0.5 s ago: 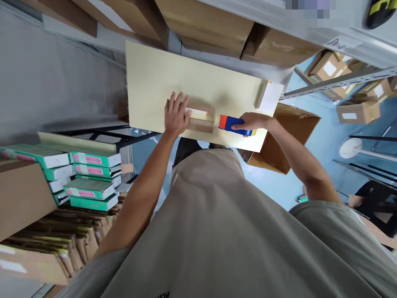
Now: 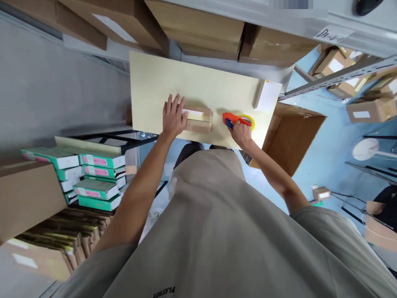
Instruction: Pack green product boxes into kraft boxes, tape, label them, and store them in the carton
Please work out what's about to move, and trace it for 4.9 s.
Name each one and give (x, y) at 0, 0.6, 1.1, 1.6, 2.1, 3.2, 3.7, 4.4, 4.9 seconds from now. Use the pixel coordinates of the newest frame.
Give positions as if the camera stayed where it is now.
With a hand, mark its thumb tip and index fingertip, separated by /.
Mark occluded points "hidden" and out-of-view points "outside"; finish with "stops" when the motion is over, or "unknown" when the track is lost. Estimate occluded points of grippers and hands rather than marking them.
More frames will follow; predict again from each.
small kraft box: (196, 118) (187, 119) (180, 125) (171, 109) stops
orange and blue tape dispenser: (238, 122) (242, 126) (242, 126) (242, 126) (242, 121) (230, 147) (236, 140) (226, 119) (223, 118)
left hand: (190, 111)/(185, 97) (186, 116)/(172, 110) (173, 122)/(173, 124) (179, 126)/(176, 117) (192, 120)/(188, 116) (212, 145)/(213, 147) (205, 141)/(206, 141) (192, 118)/(195, 119) (191, 110)/(184, 108)
right hand: (230, 127)/(236, 126) (206, 121)/(216, 120) unknown

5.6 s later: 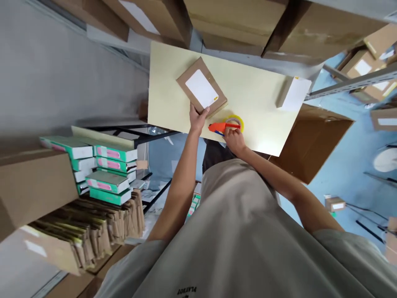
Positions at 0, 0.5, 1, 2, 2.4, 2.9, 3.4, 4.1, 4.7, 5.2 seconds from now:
small kraft box: (202, 89) (206, 90) (203, 93) (198, 89) (198, 89) (198, 92) (194, 91) stops
orange and blue tape dispenser: (227, 127) (246, 102) (213, 117) (235, 114) (219, 120) (243, 109) (245, 100) (250, 83) (252, 89) (272, 6)
left hand: (210, 104)/(198, 94) (212, 107)/(200, 95) (203, 95)/(194, 73) (215, 103)/(217, 75) (212, 114)/(218, 97) (212, 114)/(218, 97) (210, 116)/(218, 96) (236, 109)/(249, 90) (239, 114)/(252, 93) (259, 96)/(267, 25)
right hand: (227, 137)/(228, 132) (243, 108)/(245, 104) (216, 122)/(212, 119) (235, 120)/(234, 117) (219, 125)/(216, 123) (237, 116)/(242, 114) unknown

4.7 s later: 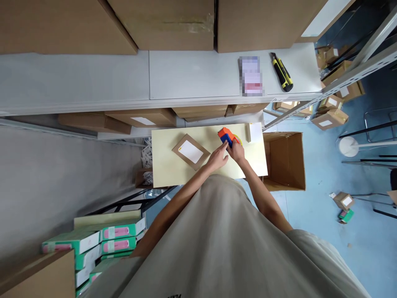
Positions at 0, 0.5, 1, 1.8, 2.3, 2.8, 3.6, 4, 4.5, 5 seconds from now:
small kraft box: (191, 152) (191, 152) (191, 152) (193, 149) (192, 153) (205, 156) (219, 151) stops
orange and blue tape dispenser: (228, 137) (223, 111) (197, 73) (201, 74) stops
left hand: (226, 155)/(229, 141) (234, 145)/(225, 122) unknown
right hand: (226, 143)/(229, 144) (222, 122)/(222, 118) (191, 73)/(195, 66) (202, 154)/(202, 154) (213, 148)/(207, 153) (222, 156)/(218, 160) (227, 162)/(231, 148) (247, 147)/(245, 136) (247, 130)/(247, 124) (256, 125)/(252, 126)

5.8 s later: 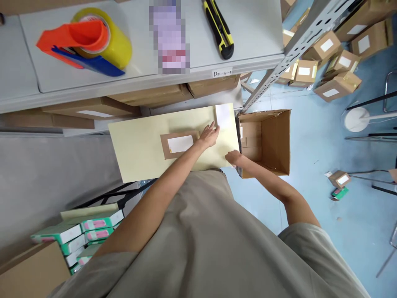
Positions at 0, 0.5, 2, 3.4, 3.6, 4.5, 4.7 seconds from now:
white shipping label: hidden (216, 153) (121, 163) (141, 155) (137, 152) (167, 158) (156, 175)
left hand: (212, 140)/(218, 127) (208, 152)/(213, 157) (98, 170)/(118, 168) (95, 148)/(102, 148) (115, 164)/(128, 163) (167, 164)/(162, 152) (158, 162)/(156, 152)
right hand: (233, 167)/(231, 166) (219, 144)/(221, 143) (124, 154)/(139, 154) (138, 163)/(151, 161) (137, 169)/(144, 166) (173, 167)/(176, 168) (164, 186)/(167, 188)

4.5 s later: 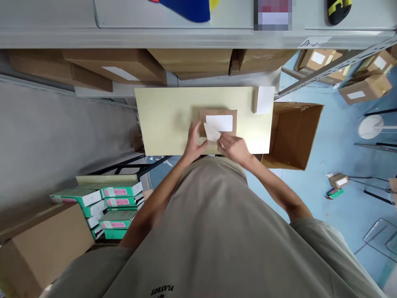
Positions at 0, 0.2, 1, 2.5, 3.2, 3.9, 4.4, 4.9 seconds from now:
white shipping label: (212, 132) (200, 149) (218, 123) (219, 124) (220, 125) (219, 124) (218, 125) (220, 120)
left hand: (210, 139)/(202, 126) (201, 136)/(195, 125) (206, 127)/(206, 128) (207, 127)/(208, 128) (207, 128)/(208, 129) (202, 132)/(204, 133) (203, 130)/(201, 133) unknown
right hand: (218, 143)/(218, 145) (212, 160)/(212, 162) (231, 120)/(232, 127) (229, 122)/(231, 121) (195, 138)/(208, 121) (200, 143)/(210, 123) (228, 143)/(249, 135) (230, 138)/(236, 126)

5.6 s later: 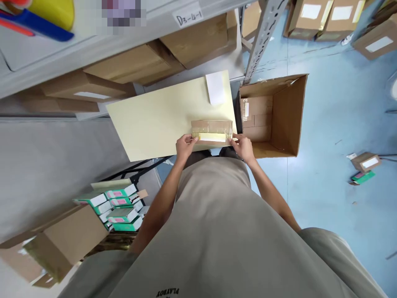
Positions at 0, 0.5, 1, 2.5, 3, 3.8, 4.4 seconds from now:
small kraft box: (212, 133) (229, 126) (274, 120) (262, 99) hidden hidden hidden
left hand: (197, 137)/(195, 136) (212, 126)/(213, 119) (272, 115)/(276, 110) (247, 130)/(248, 133) (128, 198)/(137, 204) (132, 225)/(133, 223) (126, 224)/(125, 224)
right hand: (229, 138)/(229, 135) (247, 139)/(244, 134) (270, 132)/(265, 136) (251, 124)/(249, 127) (145, 172)/(153, 160) (105, 229)/(107, 223) (113, 221)/(112, 220)

